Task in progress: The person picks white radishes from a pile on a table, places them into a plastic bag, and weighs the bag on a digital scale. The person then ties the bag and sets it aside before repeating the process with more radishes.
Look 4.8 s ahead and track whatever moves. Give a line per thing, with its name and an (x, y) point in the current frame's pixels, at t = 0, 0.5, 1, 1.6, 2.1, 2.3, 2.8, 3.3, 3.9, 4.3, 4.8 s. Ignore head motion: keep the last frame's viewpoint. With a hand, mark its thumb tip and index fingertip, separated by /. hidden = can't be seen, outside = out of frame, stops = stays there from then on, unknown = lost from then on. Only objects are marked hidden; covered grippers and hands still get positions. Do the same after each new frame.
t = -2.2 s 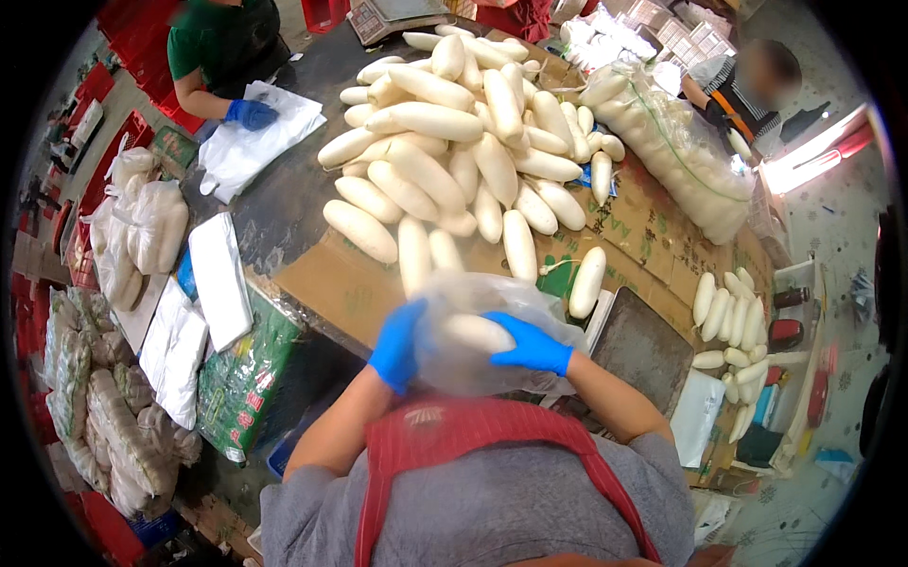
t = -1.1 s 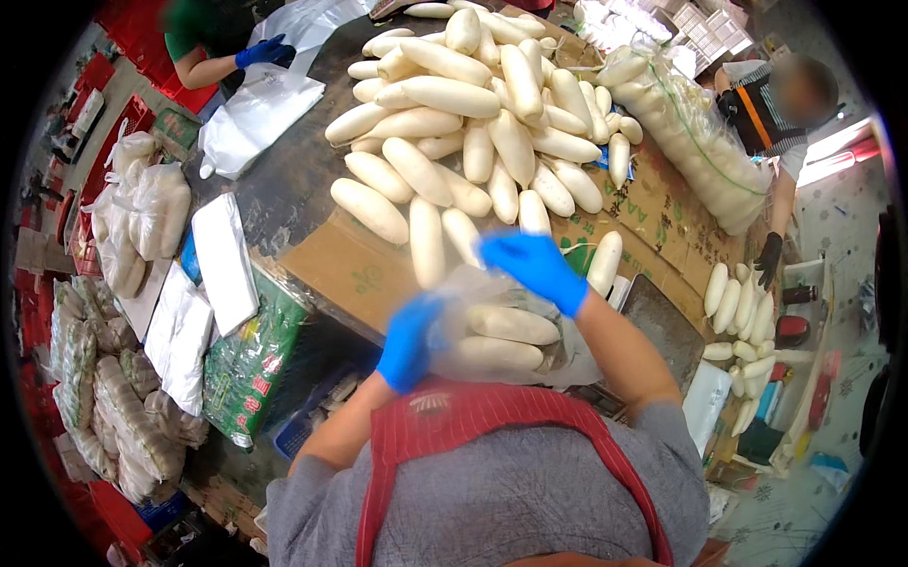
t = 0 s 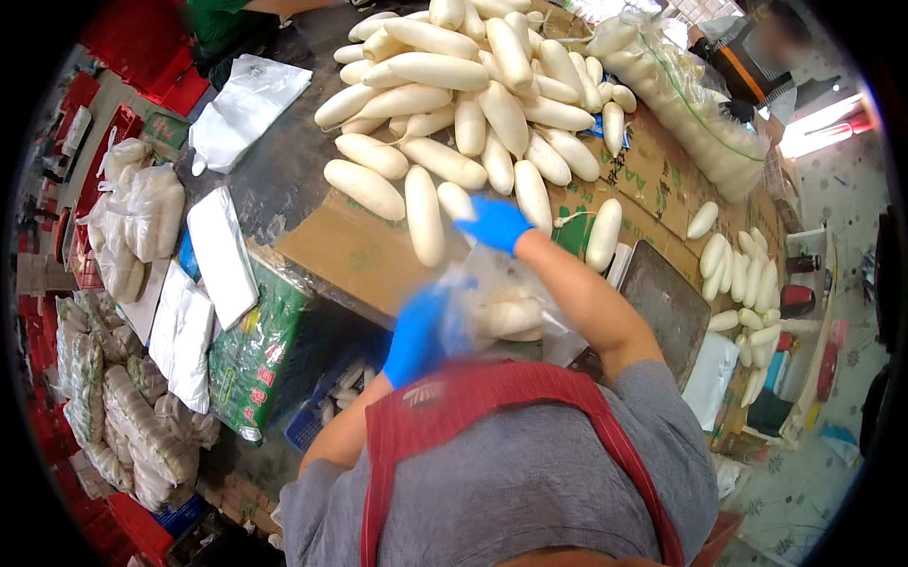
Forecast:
translucent plastic bag: (504, 305) (505, 303) (517, 297) (527, 282) (535, 284) (526, 276) (502, 273) (503, 281) (494, 298) (498, 307) (627, 341)
white radish: (460, 207) (604, 261) (515, 286) hidden hidden hidden hidden hidden hidden hidden hidden
white radish: (532, 196) (532, 196) (532, 196) (509, 272) (495, 264) (495, 264) (495, 264) hidden hidden hidden hidden
white radish: (603, 234) (603, 234) (603, 234) (603, 234) (593, 236) (547, 180) (501, 164) hidden hidden hidden hidden
white radish: (424, 215) (424, 215) (424, 215) (424, 215) (424, 215) (424, 215) (424, 215) (424, 215) (488, 155) (506, 275) (712, 356)
left hand: (441, 296)/(458, 284) (412, 270)/(439, 255) (424, 282)/(439, 271) (447, 261)/(443, 217) (457, 293)/(457, 240) (448, 285)/(454, 241) (435, 274)/(440, 236) (449, 301)/(445, 232) (421, 299)/(427, 245) (389, 283)/(408, 242) (205, 314)/(433, 60)
right hand: (463, 216)/(470, 199) (568, 291)/(539, 234) (536, 187)/(538, 186) (520, 299)/(514, 247) (581, 205)/(605, 187) (530, 171)/(538, 135) (501, 181)/(514, 141) (493, 287)/(475, 246) (491, 193)/(488, 120) (533, 303)/(520, 288) (701, 291)/(708, 275)

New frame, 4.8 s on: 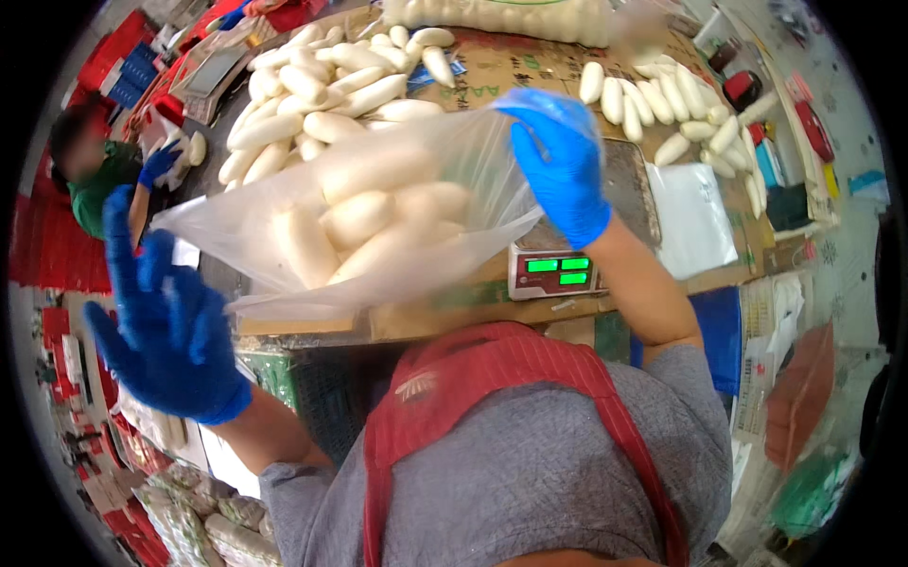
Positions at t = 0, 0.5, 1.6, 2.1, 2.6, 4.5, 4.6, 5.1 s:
translucent plastic bag: (372, 220) (624, 187) (620, 179) (635, 151) (400, 261) (395, 274) stops
left hand: (97, 296)/(137, 190) (485, 55)/(521, 52) (515, 108)/(522, 114) (436, 9)/(482, 29) (386, 211)/(404, 212) (367, 222)/(374, 223) (368, 224)/(375, 225) (370, 244)/(364, 222)
right hand: (523, 126)/(511, 108) (695, 148)/(698, 126) (683, 194)/(697, 176) outside (401, 175)/(360, 196) (414, 228)/(397, 225) (406, 227)/(389, 224) (478, 289)/(482, 287)

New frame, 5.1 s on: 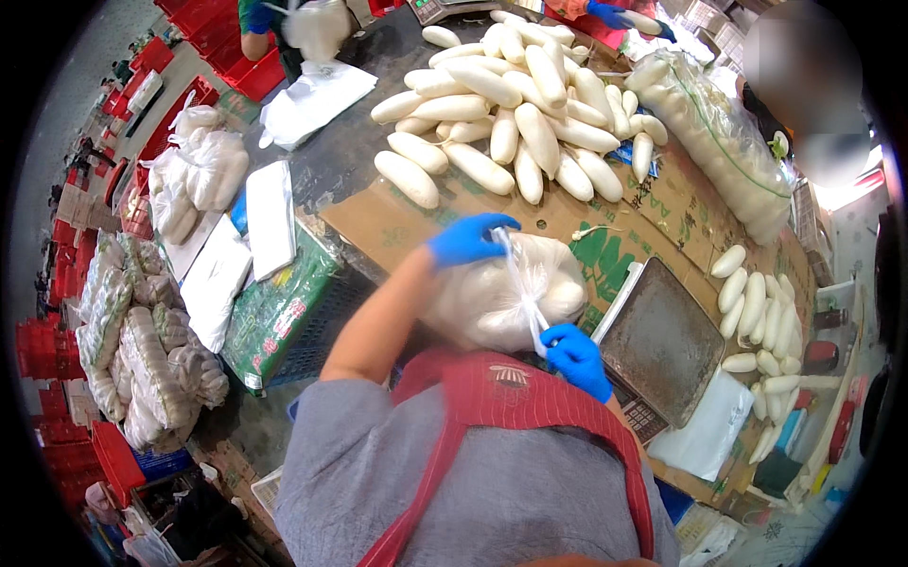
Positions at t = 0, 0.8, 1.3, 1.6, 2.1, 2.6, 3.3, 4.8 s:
translucent plastic bag: (504, 291) (506, 296) (360, 241) (359, 230) stops
digital scale with steel pan: (653, 347) (653, 347) (653, 347) (653, 347) (653, 347) (653, 347) (641, 355) (660, 274)
white radish: hidden (335, 317) (349, 331) (350, 292) (478, 253) (501, 145) (493, 157) (493, 157)
left hand: (496, 249)/(504, 227) (343, 327)/(337, 318) (347, 329)/(364, 330) (348, 299)/(367, 293) (468, 247)/(484, 256) (495, 152)/(486, 129) (595, 320)/(599, 320) (504, 301)/(499, 302)
right hand: (545, 356)/(549, 356) (511, 285)/(502, 257) (356, 194)/(355, 200) (350, 199)/(353, 188) (494, 304)/(486, 297) (686, 394)/(685, 385) (692, 393)/(687, 389) (526, 316)/(525, 311)

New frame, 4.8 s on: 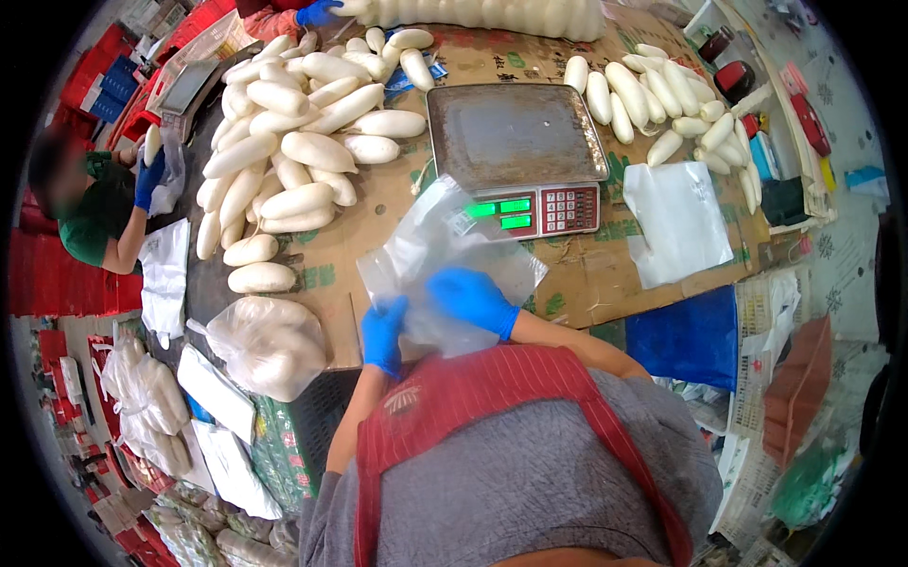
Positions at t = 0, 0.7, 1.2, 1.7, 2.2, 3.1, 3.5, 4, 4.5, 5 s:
translucent plastic bag: (447, 269) (419, 291) (402, 299) (388, 298) (377, 303) (359, 300) (362, 295) (355, 303) (350, 331) (365, 330)
white radish: (297, 201) (297, 201) (297, 201) (294, 239) (356, 326) (356, 326) (356, 326) hidden hidden hidden
white radish: (298, 220) (298, 220) (298, 220) (298, 220) (298, 220) (298, 220) (290, 244) (367, 331) hidden hidden
white radish: (263, 278) (263, 278) (263, 278) (263, 278) (258, 280) (349, 288) (349, 288) (349, 288) hidden hidden
white radish: (251, 251) (251, 251) (251, 251) (251, 251) (251, 251) (251, 251) (251, 251) (251, 251) (249, 287) (265, 287)
left hand: (404, 299)/(404, 301) (387, 278)/(373, 257) (320, 299)/(334, 286) (321, 292)/(336, 281) (314, 301)/(331, 291) (293, 308)/(309, 295) (290, 300)/(307, 290) (297, 314)/(310, 302) (293, 326)/(312, 312) (313, 331)/(332, 319)
right hand: (429, 295)/(428, 290) (429, 231)/(423, 219) (409, 283)/(407, 277) (321, 241)/(323, 232) (281, 271)/(276, 250) (313, 242)/(307, 229) (309, 261)/(293, 225) (269, 258)/(268, 253) (258, 288)/(255, 281) (279, 297)/(266, 266)

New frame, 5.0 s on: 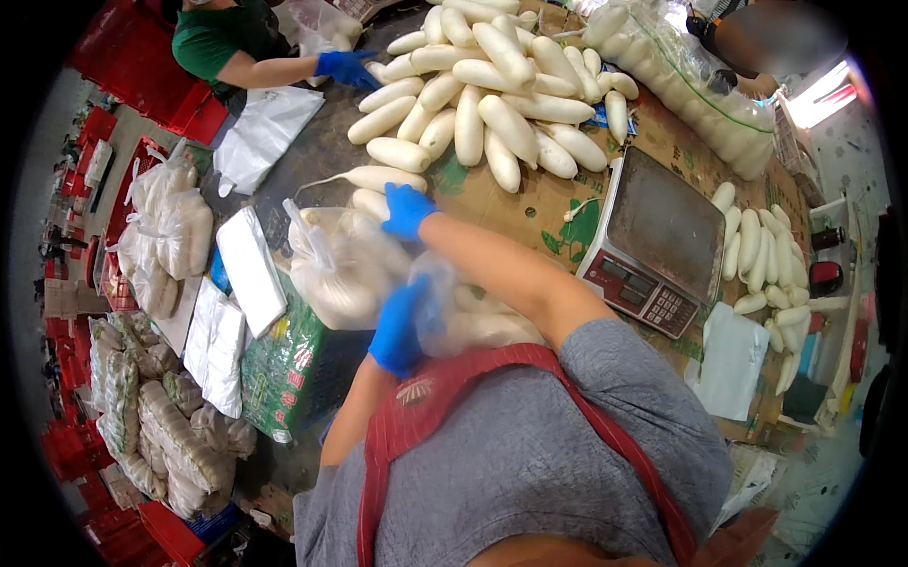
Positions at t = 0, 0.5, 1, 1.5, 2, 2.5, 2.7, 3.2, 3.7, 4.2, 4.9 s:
translucent plastic bag: (468, 309) (484, 311) (482, 308) (478, 312) (483, 316) (493, 314) (491, 314) (496, 306) (498, 298) (488, 302) (478, 291)
white radish: (375, 206) (495, 252) (497, 320) stops
white radish: (508, 128) (508, 128) (508, 128) (508, 128) (508, 128) (508, 128) (509, 123) (500, 289) (465, 289) stops
white radish: (501, 159) (501, 159) (501, 159) (501, 159) (501, 159) (501, 159) (501, 159) (501, 159) (507, 154) (536, 251) (491, 260)
left hand: (420, 281)/(438, 279) (407, 273)/(427, 265) (412, 267)/(434, 256) (409, 290)/(428, 278) (413, 293)/(430, 279) (449, 337)/(450, 311) (432, 344)/(437, 341) (401, 267)/(415, 264) (386, 294)/(414, 268) (371, 285)/(403, 255) (382, 318)/(408, 287)
right hand: (385, 224)/(388, 188) (532, 264)/(500, 232) (466, 286)/(463, 273) (492, 271)/(487, 265) (512, 241)/(500, 239) (466, 162)/(470, 144) (507, 141)/(530, 115) (536, 292)/(494, 262) (501, 165)/(513, 141) (574, 272)/(533, 218) (455, 138)/(476, 133)

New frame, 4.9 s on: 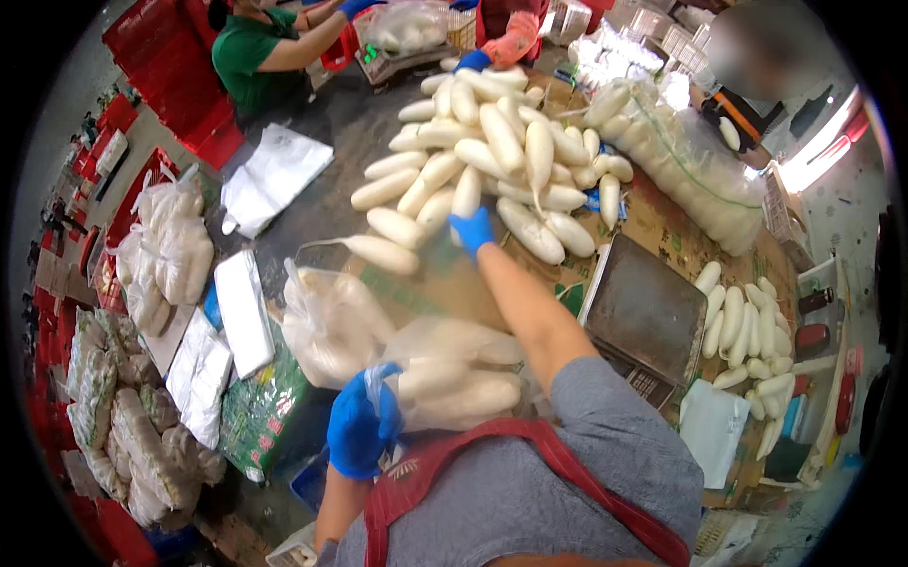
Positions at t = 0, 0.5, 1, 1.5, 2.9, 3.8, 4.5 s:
translucent plastic bag: (454, 371) (472, 386) (483, 400) (685, 336) (684, 305) (663, 309) (663, 309)
white radish: (475, 395) (483, 393) (492, 390) (663, 347) (664, 311) (646, 289) (601, 405)
white radish: (468, 344) (490, 360) (514, 376) (702, 338) hidden hidden hidden
white radish: (465, 201) (463, 358) (440, 385) (658, 311) hidden hidden hidden
left hand: (363, 388)/(390, 361) (360, 354)/(394, 335) (318, 355)/(358, 362) (615, 144)/(653, 187) (687, 168)/(702, 182) (617, 289)/(604, 233) (551, 337)/(547, 309)
right hand: (450, 214)/(471, 210) (495, 385)/(477, 338) (572, 375)/(572, 347) (737, 343)/(756, 313) (622, 352)/(629, 322) (652, 310)/(656, 294) (634, 424)/(623, 380)

